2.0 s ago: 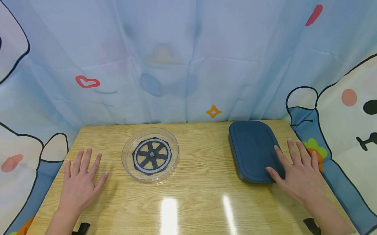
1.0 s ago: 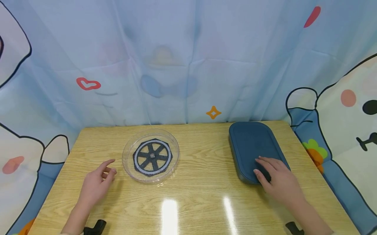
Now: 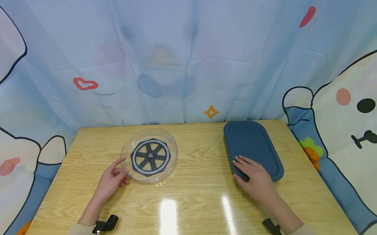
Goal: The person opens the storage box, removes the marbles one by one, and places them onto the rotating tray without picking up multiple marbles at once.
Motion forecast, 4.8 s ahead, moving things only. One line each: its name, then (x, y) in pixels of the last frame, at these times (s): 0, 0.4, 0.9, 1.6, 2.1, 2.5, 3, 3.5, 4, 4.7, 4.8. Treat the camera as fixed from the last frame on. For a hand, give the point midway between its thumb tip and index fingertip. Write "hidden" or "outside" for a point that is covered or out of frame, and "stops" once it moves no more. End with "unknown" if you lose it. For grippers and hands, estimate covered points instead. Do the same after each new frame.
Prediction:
dark blue storage box: (252, 155) (245, 155) (233, 155) (220, 156) (217, 157) stops
dark blue box lid: (253, 151) (246, 151) (234, 151) (220, 152) (217, 153) (216, 153) (218, 151) (227, 140) (253, 143) (262, 150) (263, 152)
right hand: (242, 167) (235, 167) (223, 170) (210, 172) (208, 172) (207, 172) (209, 165) (237, 152) (283, 142) (302, 152) (300, 154)

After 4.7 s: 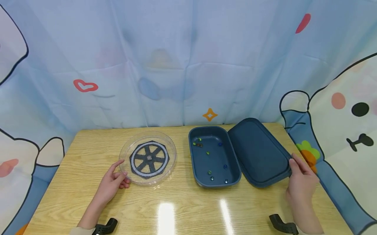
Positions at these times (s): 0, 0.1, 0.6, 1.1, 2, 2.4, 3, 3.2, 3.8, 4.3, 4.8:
dark blue box lid: (260, 152) (261, 154) (255, 163) stops
amber glass marble: (198, 145) (198, 145) (198, 145) (198, 145) (198, 145) (198, 145) (198, 145) (199, 141) (199, 141) (194, 136) (171, 143)
right hand: (299, 154) (297, 157) (295, 169) (283, 158) (240, 133) (219, 130) (209, 136) (208, 138) (208, 138) (203, 133) (179, 142)

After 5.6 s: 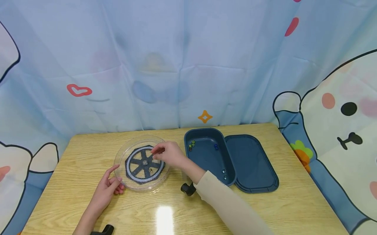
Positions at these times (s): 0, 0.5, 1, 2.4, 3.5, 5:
green glass marble: hidden hidden hidden (197, 143) (156, 156) (138, 174)
right hand: (164, 154) (187, 136) (202, 136) (205, 138) (165, 151) (203, 143)

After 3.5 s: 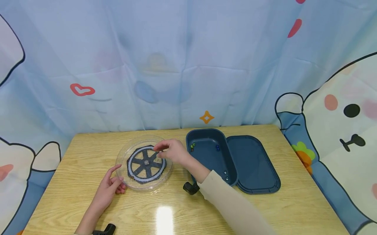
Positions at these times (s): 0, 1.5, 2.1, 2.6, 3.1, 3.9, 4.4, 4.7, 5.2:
green glass marble: (158, 155) (139, 175) stops
yellow-green glass marble: (194, 144) hidden (194, 146) (194, 144) (191, 136) (129, 180) stops
right hand: (167, 151) (205, 143) (204, 144) (205, 142) (199, 136) (174, 153) (191, 144) (199, 143) (202, 144)

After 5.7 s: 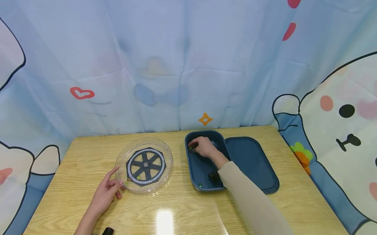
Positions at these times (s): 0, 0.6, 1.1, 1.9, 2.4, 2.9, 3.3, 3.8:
yellow-green glass marble: (193, 149) (193, 148) (192, 143) (162, 154) (150, 181) stops
right hand: (201, 147) (203, 147) (202, 142) (174, 154) (180, 151) (198, 143) (203, 144) (200, 146)

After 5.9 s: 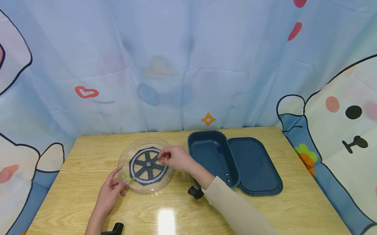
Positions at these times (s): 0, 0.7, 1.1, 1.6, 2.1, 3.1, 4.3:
red-brown glass marble: (158, 161) (135, 181) stops
green glass marble: (203, 186) (203, 186) (203, 186) (203, 186) (203, 185) (202, 177) (158, 177)
right hand: (171, 160) (195, 147) (212, 157) (213, 176) (212, 183) (212, 176) (173, 159)

